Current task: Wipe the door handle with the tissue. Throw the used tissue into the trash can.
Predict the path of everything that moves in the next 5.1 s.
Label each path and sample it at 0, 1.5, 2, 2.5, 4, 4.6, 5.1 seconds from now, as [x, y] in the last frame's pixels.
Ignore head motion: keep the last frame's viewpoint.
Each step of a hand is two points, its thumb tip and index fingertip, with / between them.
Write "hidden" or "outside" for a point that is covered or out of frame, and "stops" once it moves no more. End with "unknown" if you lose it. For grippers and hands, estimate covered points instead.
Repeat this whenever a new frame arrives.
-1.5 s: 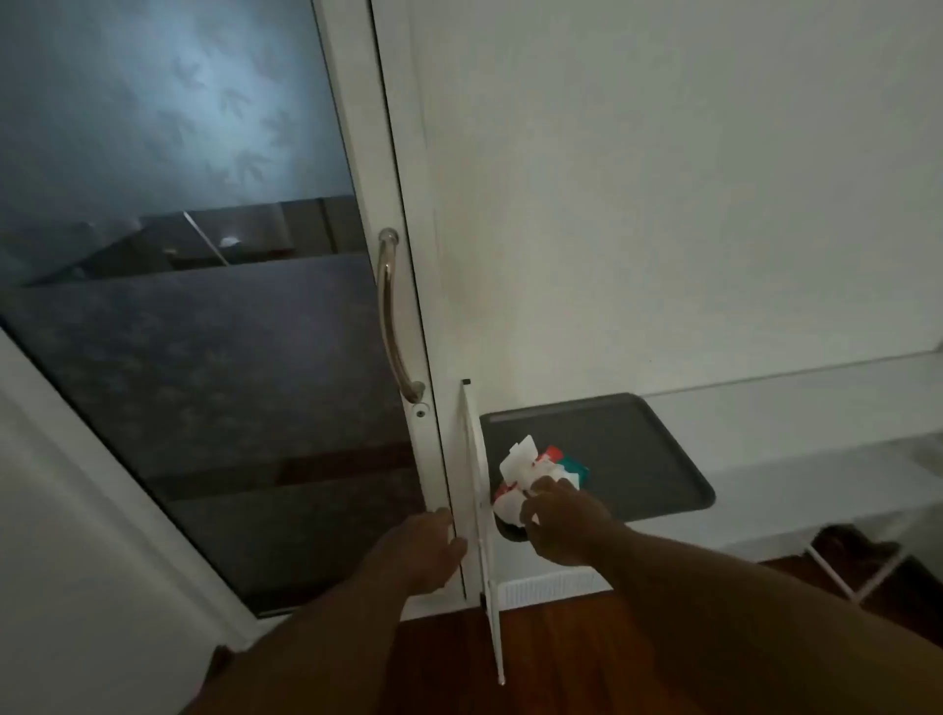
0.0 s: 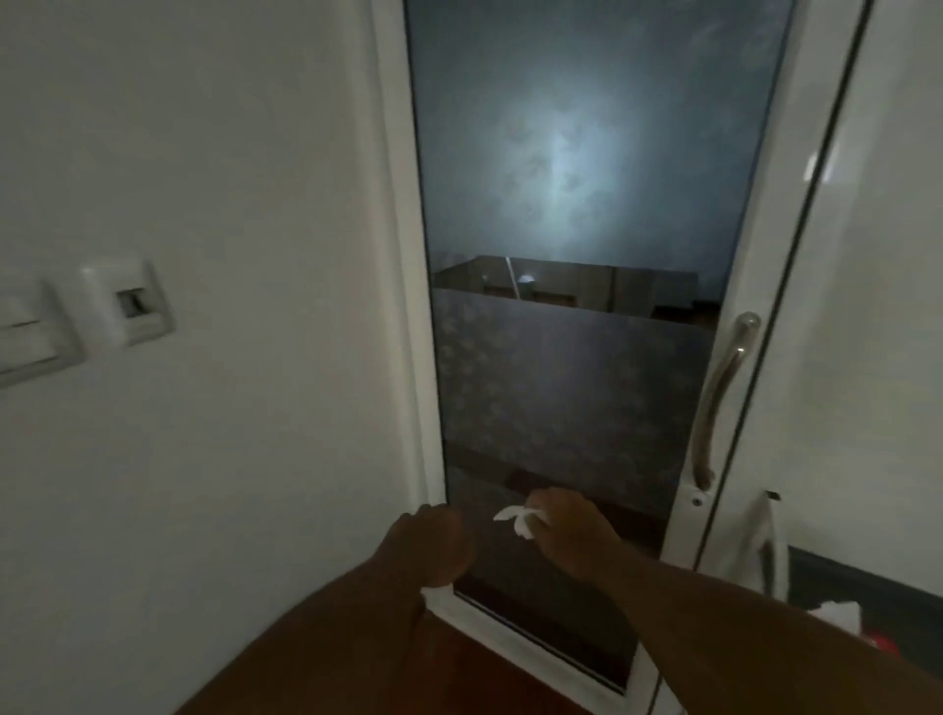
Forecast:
small white tissue: [517, 517] outside outside outside outside outside outside
left hand: [471, 536]/[456, 524] outside outside outside outside outside outside
right hand: [528, 515]/[528, 517] outside outside outside outside outside outside

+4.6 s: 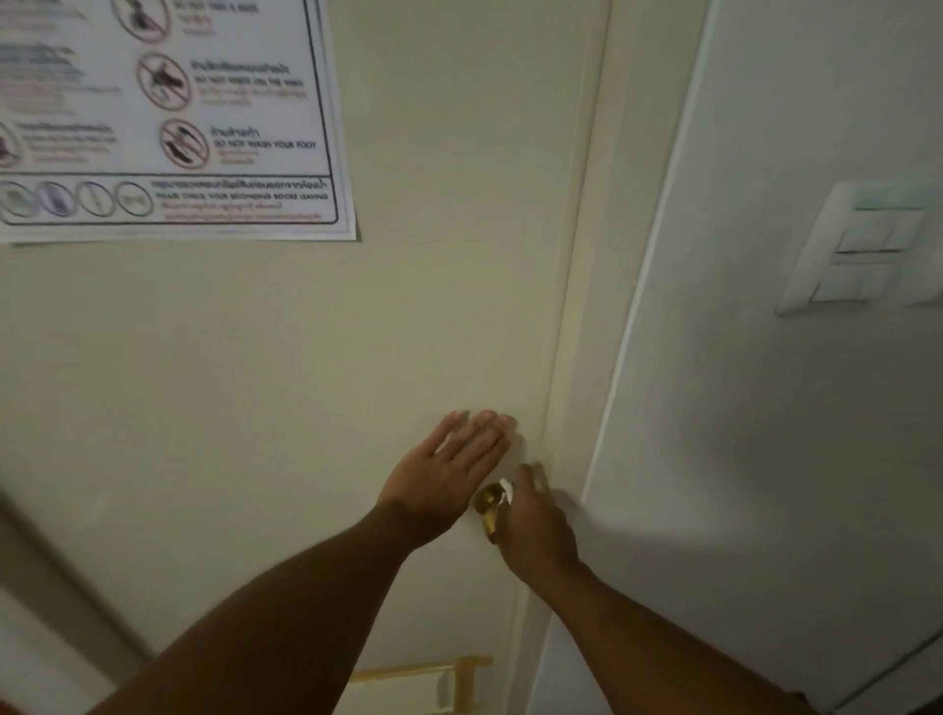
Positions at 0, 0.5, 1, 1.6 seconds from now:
small white tissue: [507, 489] [290, 541] outside hidden
left hand: [464, 471]/[501, 427] [223, 592]/[230, 517] outside outside
right hand: [500, 498]/[510, 475] [295, 540]/[306, 559] outside outside

